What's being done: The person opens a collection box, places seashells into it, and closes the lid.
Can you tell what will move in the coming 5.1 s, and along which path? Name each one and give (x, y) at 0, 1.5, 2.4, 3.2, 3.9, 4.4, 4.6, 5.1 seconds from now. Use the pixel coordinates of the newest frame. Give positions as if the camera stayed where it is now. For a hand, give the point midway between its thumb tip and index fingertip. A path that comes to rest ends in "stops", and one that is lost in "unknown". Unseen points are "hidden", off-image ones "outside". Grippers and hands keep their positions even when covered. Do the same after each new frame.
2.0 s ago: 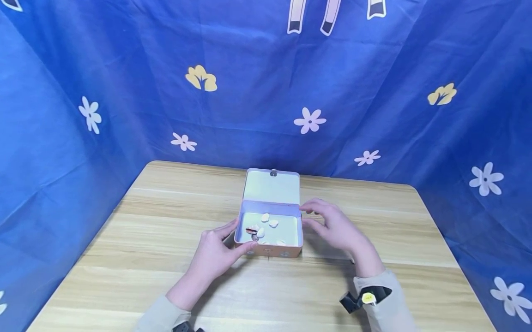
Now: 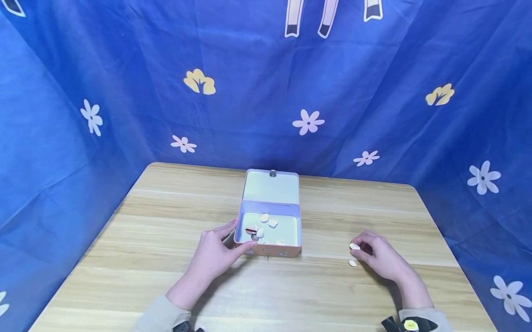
small white seashell: (355, 246) (309, 214) (278, 216) (267, 221) (271, 232) stops
right hand: (338, 250) (292, 216) (260, 219) (250, 224) (265, 222) (299, 226) (310, 232) (328, 245)

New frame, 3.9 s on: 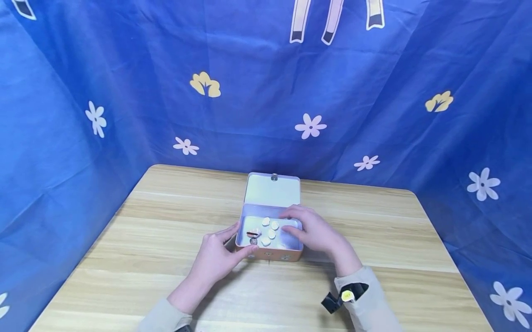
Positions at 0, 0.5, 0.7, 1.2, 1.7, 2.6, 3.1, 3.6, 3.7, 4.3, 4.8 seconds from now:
small white seashell: (353, 267) (353, 267) (353, 267) (353, 267) (353, 268) (354, 264) (354, 251) (340, 237) (336, 235) (311, 225) (291, 218)
right hand: (267, 224) (301, 229) (312, 235) (330, 248) (336, 263) (337, 266) (337, 252) (322, 238) (318, 237) (294, 227) (273, 221)

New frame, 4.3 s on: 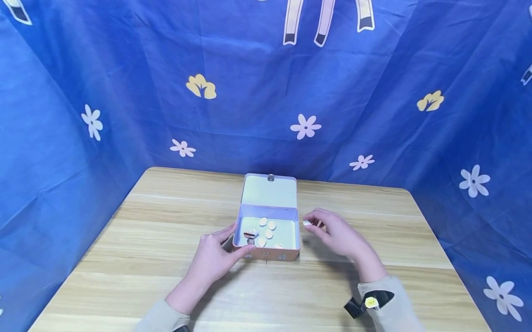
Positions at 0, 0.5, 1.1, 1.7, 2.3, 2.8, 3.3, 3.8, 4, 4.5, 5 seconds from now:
small white seashell: (307, 223) (286, 217) (270, 220) (262, 223) (261, 223) (264, 223) hidden hidden hidden hidden hidden
left hand: (231, 234) (231, 234) (231, 235) (230, 235) (230, 235) (232, 234) (225, 217) (225, 198) (224, 194) (223, 189) (228, 190)
right hand: (290, 226) (269, 221) (254, 222) (246, 226) (246, 227) (251, 225) (263, 217) (279, 206) (284, 202) stops

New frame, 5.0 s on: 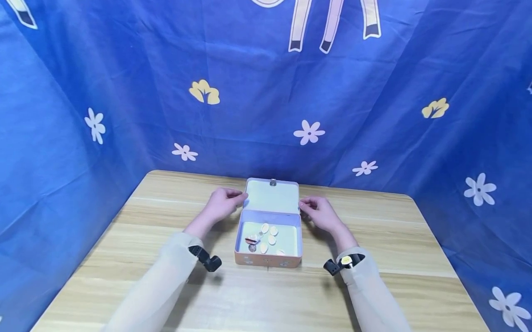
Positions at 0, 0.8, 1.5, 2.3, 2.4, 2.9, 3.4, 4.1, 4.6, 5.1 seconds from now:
hinged lid of pink tin box: (272, 196) (273, 194) (273, 191) (274, 191) (274, 192) (274, 195) (274, 199) (273, 204) (273, 207) (273, 210)
left hand: (230, 194) (235, 193) (235, 190) (235, 190) (236, 191) (237, 193) (236, 196) (235, 200) (232, 204) (231, 207)
right hand: (285, 205) (284, 205) (285, 202) (287, 204) (286, 204) (287, 207) (288, 210) (289, 214) (286, 227) (265, 234)

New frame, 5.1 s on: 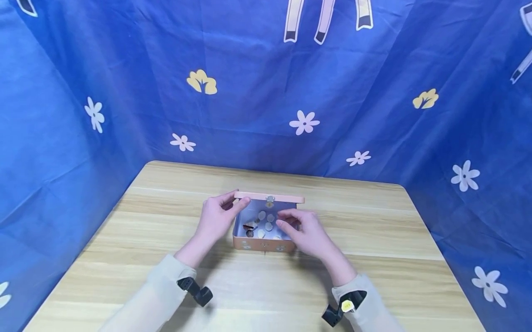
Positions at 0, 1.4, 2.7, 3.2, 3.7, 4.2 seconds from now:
hinged lid of pink tin box: (269, 197) (268, 204) (268, 213) (267, 215) stops
small silver key: (270, 204) (268, 223) (266, 239) (266, 243) stops
left hand: (229, 195) (229, 204) (230, 219) (230, 223) (230, 226) (229, 228)
right hand: (262, 220) (254, 228) (252, 246) (251, 250) (251, 251) (250, 254)

